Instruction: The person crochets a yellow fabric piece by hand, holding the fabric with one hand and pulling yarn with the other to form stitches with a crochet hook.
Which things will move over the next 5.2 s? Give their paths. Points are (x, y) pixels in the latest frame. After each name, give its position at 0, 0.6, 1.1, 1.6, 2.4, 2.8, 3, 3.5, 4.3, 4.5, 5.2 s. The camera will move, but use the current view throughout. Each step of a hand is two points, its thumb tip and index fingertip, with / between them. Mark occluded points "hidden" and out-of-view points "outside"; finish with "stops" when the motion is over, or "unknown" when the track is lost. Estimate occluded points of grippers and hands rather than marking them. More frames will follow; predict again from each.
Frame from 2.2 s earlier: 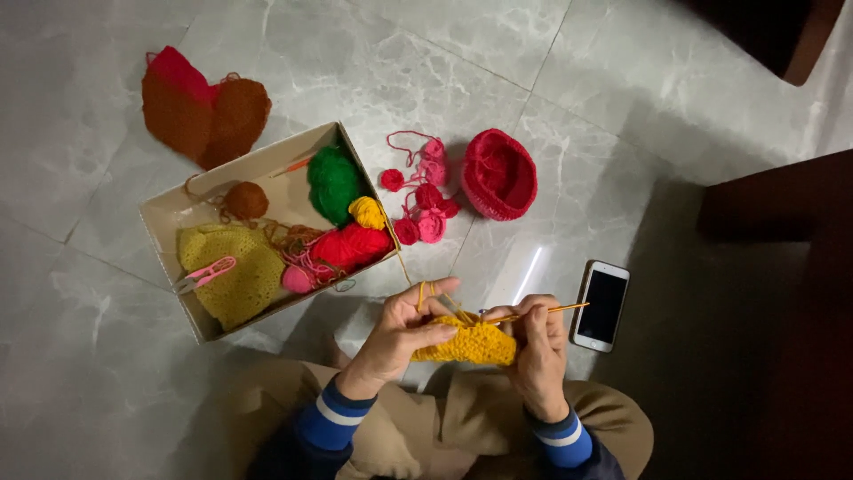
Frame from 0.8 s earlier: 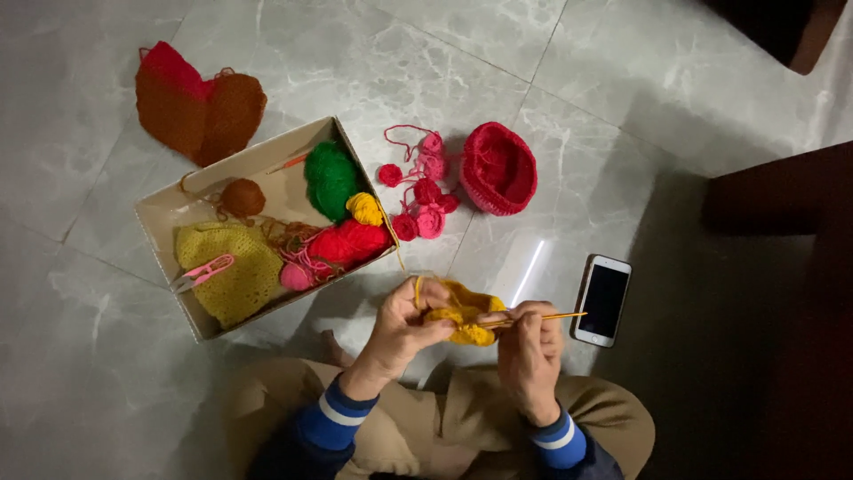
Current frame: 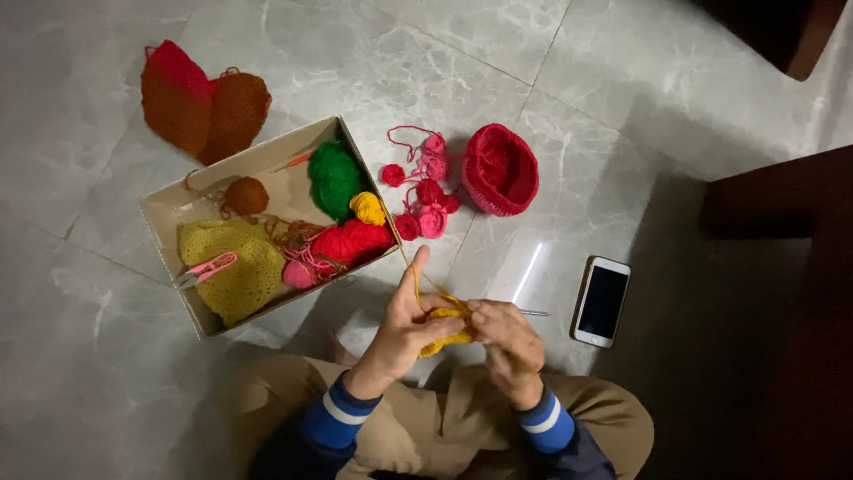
yellow crocheted fabric piece: (446, 328) (458, 325) (454, 311) (454, 327) (452, 343) (453, 348) (439, 305) (454, 318) (468, 335) (470, 329) (457, 321)
gold crochet hook: (493, 333) (523, 323) (491, 330) (518, 342) (527, 339) (524, 328) (516, 313) (489, 321) (527, 305) (531, 310) (517, 340)
left hand: (455, 326)/(428, 248) (443, 319)/(429, 245) (470, 333)/(431, 259) (456, 331)/(434, 247) (435, 338)/(458, 275) (437, 335)/(457, 277) (469, 336)/(455, 262) (460, 328)/(434, 250) (448, 322)/(449, 263) stops
right hand: (480, 336)/(474, 320) (526, 320)/(515, 314) (476, 328)/(473, 318) (496, 334)/(489, 325) (523, 339)/(514, 337) (524, 324)/(512, 325) (505, 309)/(495, 305) (487, 322)/(479, 315) (531, 299)/(516, 304) (533, 305)/(518, 306) (508, 337)/(498, 334)

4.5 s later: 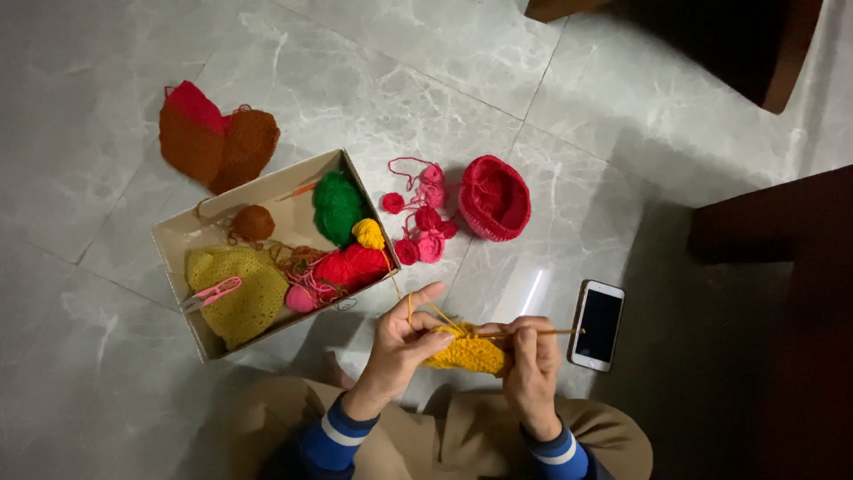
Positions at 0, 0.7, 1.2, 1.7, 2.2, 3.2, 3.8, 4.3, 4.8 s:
yellow crocheted fabric piece: (467, 352) (454, 344) (465, 338) (456, 325) (455, 335) (444, 364) (452, 361) (455, 362) (450, 352)
gold crochet hook: (525, 333) (512, 363) (525, 335) (483, 352) (524, 353) (489, 360) (528, 361) (522, 367) (521, 340)
left hand: (445, 341)/(442, 287) (447, 341)/(446, 287) (453, 350)/(451, 296) (453, 348)/(434, 274) (441, 344)/(441, 279) (455, 355)/(451, 283) (439, 349)/(446, 286) (445, 361)/(457, 297) (450, 361)/(458, 300)
right hand: (527, 328)/(513, 330) (504, 360)/(494, 357) (523, 332)/(511, 328) (468, 364)/(458, 338) (513, 347)/(503, 340) (470, 360)/(469, 344) (521, 358)/(510, 352) (511, 363)/(496, 359) (523, 337)/(508, 336)

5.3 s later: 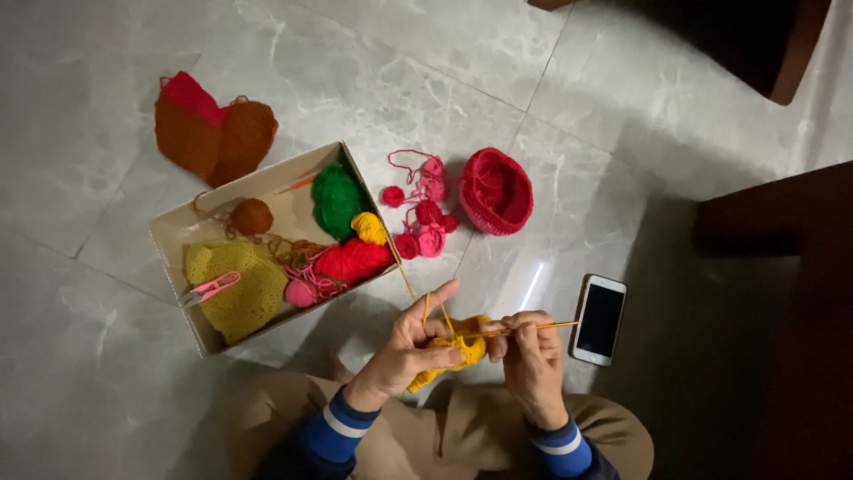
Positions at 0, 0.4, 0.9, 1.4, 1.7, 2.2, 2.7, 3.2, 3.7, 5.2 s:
yellow crocheted fabric piece: (453, 353) (453, 364) (457, 368) (461, 340) (463, 339) (463, 342) (458, 348) (455, 355) (458, 351) (453, 344)
gold crochet hook: (517, 329) (524, 344) (519, 345) (514, 327) (516, 333) (510, 333) (496, 325) (486, 325) (491, 325) (483, 347)
left hand: (454, 358)/(456, 283) (444, 365)/(463, 293) (426, 357)/(459, 303) (467, 351)/(456, 283) (462, 348)/(440, 271) (461, 346)/(439, 271) (456, 342)/(441, 279) (458, 342)/(453, 289) (457, 342)/(453, 294) (451, 338)/(428, 276)
right hand: (529, 325)/(515, 324) (519, 339)/(510, 338) (516, 342)/(507, 345) (510, 322)/(500, 317) (506, 329)/(496, 320) (497, 328)/(488, 321) (510, 315)/(493, 317) (506, 317)/(491, 315) (508, 315)/(493, 314) (466, 347)/(466, 338)

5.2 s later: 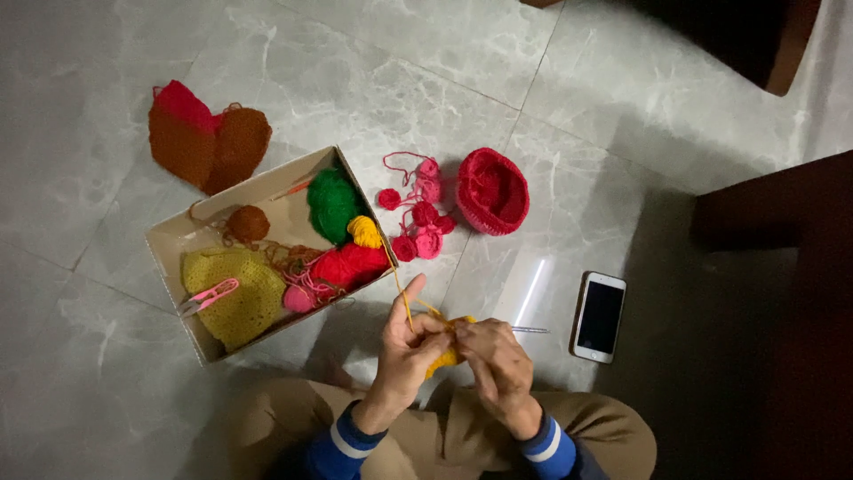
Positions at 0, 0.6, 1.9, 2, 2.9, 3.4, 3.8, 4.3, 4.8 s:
yellow crocheted fabric piece: (448, 347) (445, 346) (422, 348) (424, 342) (455, 351) (452, 334) (458, 359) (464, 346) (439, 354)
gold crochet hook: (477, 349) (505, 364) (477, 362) (488, 359) (505, 333) (487, 344) (500, 320) (518, 324) (484, 350)
left hand: (446, 341)/(422, 280) (440, 342)/(413, 269) (414, 336)/(431, 285) (417, 338)/(432, 285) (449, 348)/(432, 274) stops
right hand: (461, 350)/(461, 341) (479, 362)/(472, 349) (480, 385)/(478, 385) (495, 378)/(489, 378) (494, 329)/(483, 323) (478, 337)/(474, 321) (512, 313)/(497, 311) (515, 321)/(505, 324) (465, 353)/(464, 341)

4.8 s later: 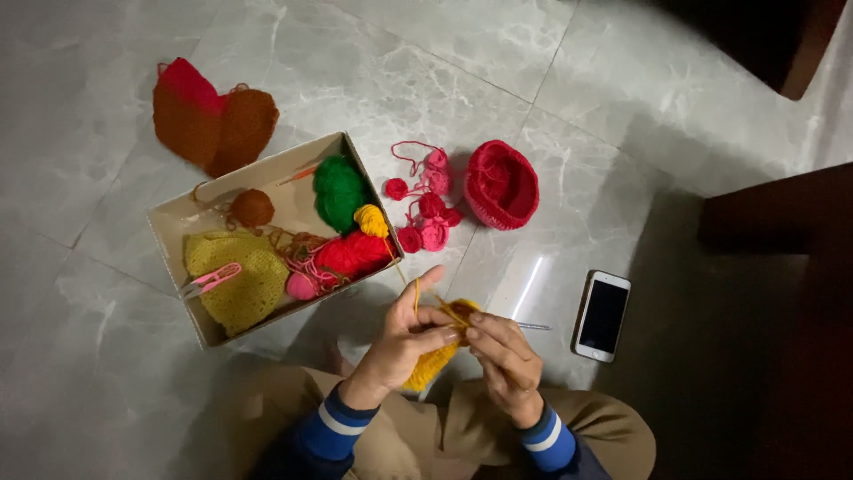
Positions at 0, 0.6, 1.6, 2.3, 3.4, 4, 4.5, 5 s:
yellow crocheted fabric piece: (443, 347) (461, 323) (460, 324) (461, 316) (455, 342) (463, 338) (464, 345) (468, 359)
gold crochet hook: (488, 344) (528, 327) (519, 348) (486, 341) (527, 339) (516, 326) (519, 325) (528, 334)
left hand: (451, 336)/(444, 270) (439, 326)/(439, 276) (452, 342)/(430, 263) (462, 349)/(435, 270) (437, 344)/(453, 290) (463, 349)/(455, 278) (453, 351)/(461, 287) (448, 361)/(470, 301)
right hand: (469, 346)/(468, 335) (529, 326)/(516, 320) (506, 342)/(498, 336) (471, 341)/(469, 335) (528, 338)/(514, 331) (512, 323)/(500, 319) (523, 324)/(511, 324) (528, 332)/(515, 334)

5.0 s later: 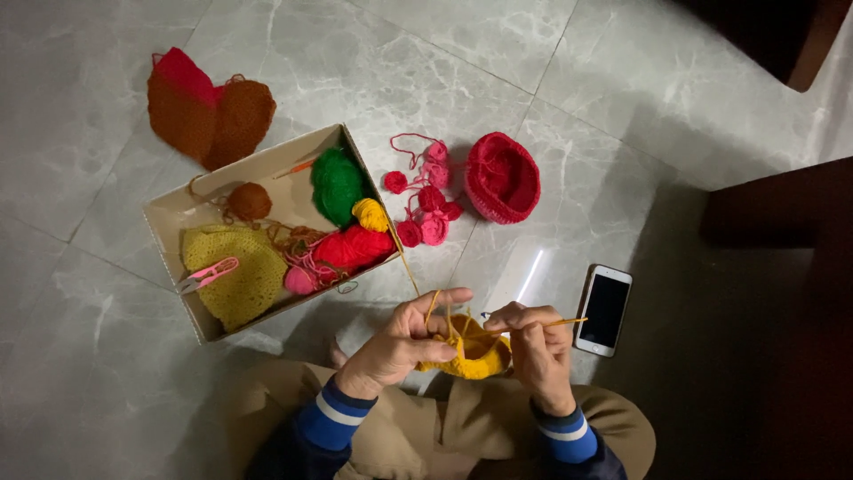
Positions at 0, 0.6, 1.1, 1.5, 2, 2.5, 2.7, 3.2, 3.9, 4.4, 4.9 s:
yellow crocheted fabric piece: (468, 352) (466, 336) (465, 333) (470, 337) (470, 337) (463, 351) (467, 351) (469, 305) (478, 334) (474, 300) (454, 317)
gold crochet hook: (528, 327) (516, 324) (518, 325) (531, 316) (540, 319) (526, 319) (531, 318) (507, 333) (535, 311) (484, 353) (527, 344)
left hand: (447, 354)/(470, 294) (456, 345)/(459, 283) (437, 311)/(409, 245) (416, 298)/(395, 332) (413, 279)/(410, 263) (440, 297)/(422, 310) (427, 310)/(413, 328) (467, 339)/(458, 269) (459, 331)/(461, 287) (450, 329)/(448, 275) (447, 327)/(441, 318)
right hand: (528, 325)/(515, 327) (512, 322)/(499, 318) (506, 324)/(494, 315) (518, 313)/(506, 306) (528, 316)/(516, 310) (526, 317)/(510, 312) (527, 314)/(511, 312) (495, 331)/(485, 321) (538, 309)/(527, 308) (465, 340)/(466, 332) (530, 343)/(522, 333)

